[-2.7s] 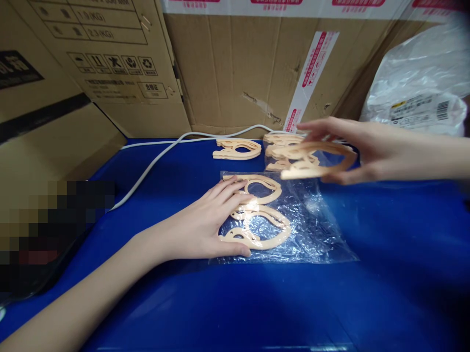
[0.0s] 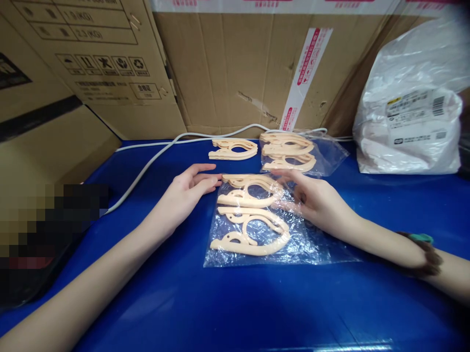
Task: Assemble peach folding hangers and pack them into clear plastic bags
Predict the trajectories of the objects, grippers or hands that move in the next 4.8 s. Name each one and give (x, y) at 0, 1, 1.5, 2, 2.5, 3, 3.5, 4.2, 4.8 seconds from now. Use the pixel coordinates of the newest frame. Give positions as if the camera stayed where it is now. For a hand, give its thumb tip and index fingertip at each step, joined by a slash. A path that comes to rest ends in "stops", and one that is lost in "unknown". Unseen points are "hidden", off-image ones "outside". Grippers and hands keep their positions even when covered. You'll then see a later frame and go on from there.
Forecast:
peach folding hanger: (234, 148) (234, 148) (234, 148) (234, 148) (234, 148) (233, 148) (249, 139) (329, 214) (297, 226)
left hand: (219, 178)/(217, 167) (226, 181)/(220, 164) (241, 209)/(240, 178) (252, 267)/(259, 195) (251, 261)/(257, 195) (251, 265)/(258, 195) (247, 264)/(258, 194) (221, 241)/(239, 186) (219, 244)/(235, 189)
right hand: (272, 204)/(271, 174) (277, 202)/(272, 175) (294, 193)/(275, 168) (254, 126)/(248, 101) (230, 149)/(226, 122) (229, 158)/(227, 142) (253, 154)/(240, 121) (340, 226)/(311, 194) (325, 245)/(297, 192)

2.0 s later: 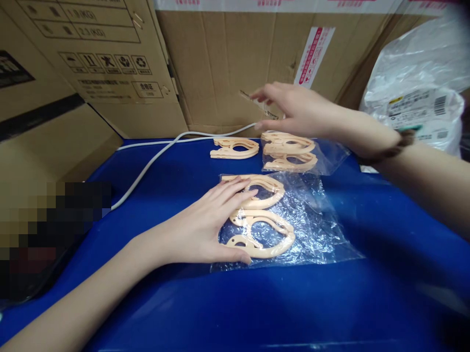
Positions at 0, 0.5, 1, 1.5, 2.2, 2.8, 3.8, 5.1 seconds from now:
peach folding hanger: (235, 147) (235, 147) (235, 147) (252, 137) (331, 212) (299, 224) (260, 230) (259, 229)
left hand: (254, 264)/(261, 194) (253, 259)/(259, 194) (253, 263)/(260, 194) (249, 261)/(260, 193) (223, 239)/(241, 185) (221, 242)/(237, 188) (219, 244)/(239, 191) (224, 261)/(239, 192)
right hand: (256, 125)/(250, 100) (231, 148)/(228, 121) (231, 157)/(228, 141) (255, 153)/(242, 120) (342, 225)/(313, 192) (327, 243)/(298, 191) (295, 245)/(277, 203) (317, 227)/(284, 230)

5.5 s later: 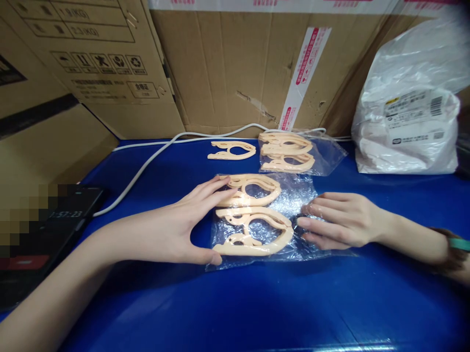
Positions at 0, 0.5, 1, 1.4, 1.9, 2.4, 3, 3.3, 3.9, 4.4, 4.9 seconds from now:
peach folding hanger: (232, 150) (232, 150) (232, 150) (231, 150) (288, 151) (342, 171) (308, 205) (290, 210) (274, 209) (266, 210) (255, 212)
left hand: (223, 263)/(237, 192) (248, 265)/(252, 191) unknown
right hand: (311, 233)/(292, 221) (259, 150)/(252, 128) (237, 157)/(236, 147) (230, 162)/(231, 148) (292, 170)/(283, 131) (341, 190)/(332, 143) (316, 226)/(299, 178) (302, 230)/(288, 180) (304, 225)/(291, 180) (300, 224)/(289, 176) (298, 214)/(286, 183)

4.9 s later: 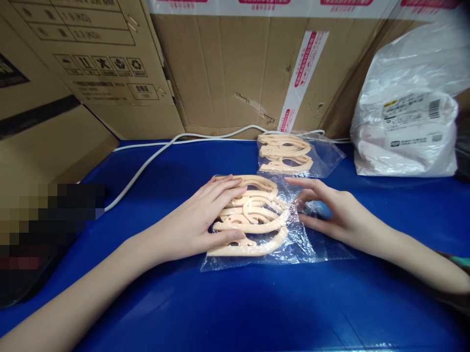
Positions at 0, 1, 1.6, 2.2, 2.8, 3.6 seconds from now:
clear plastic bag of hangers: (269, 221) (284, 224) (285, 224) (271, 223) (264, 220) (263, 217)
left hand: (245, 238)/(249, 192) (289, 272)/(297, 217) (296, 268)/(303, 218) (304, 279)/(325, 252) (306, 273)/(315, 264) (302, 261)/(300, 263)
right hand: (295, 216)/(283, 184) (312, 191)/(312, 172) (314, 188)/(304, 162) (309, 208)/(292, 165) (290, 214)/(269, 192) (296, 198)/(292, 201)

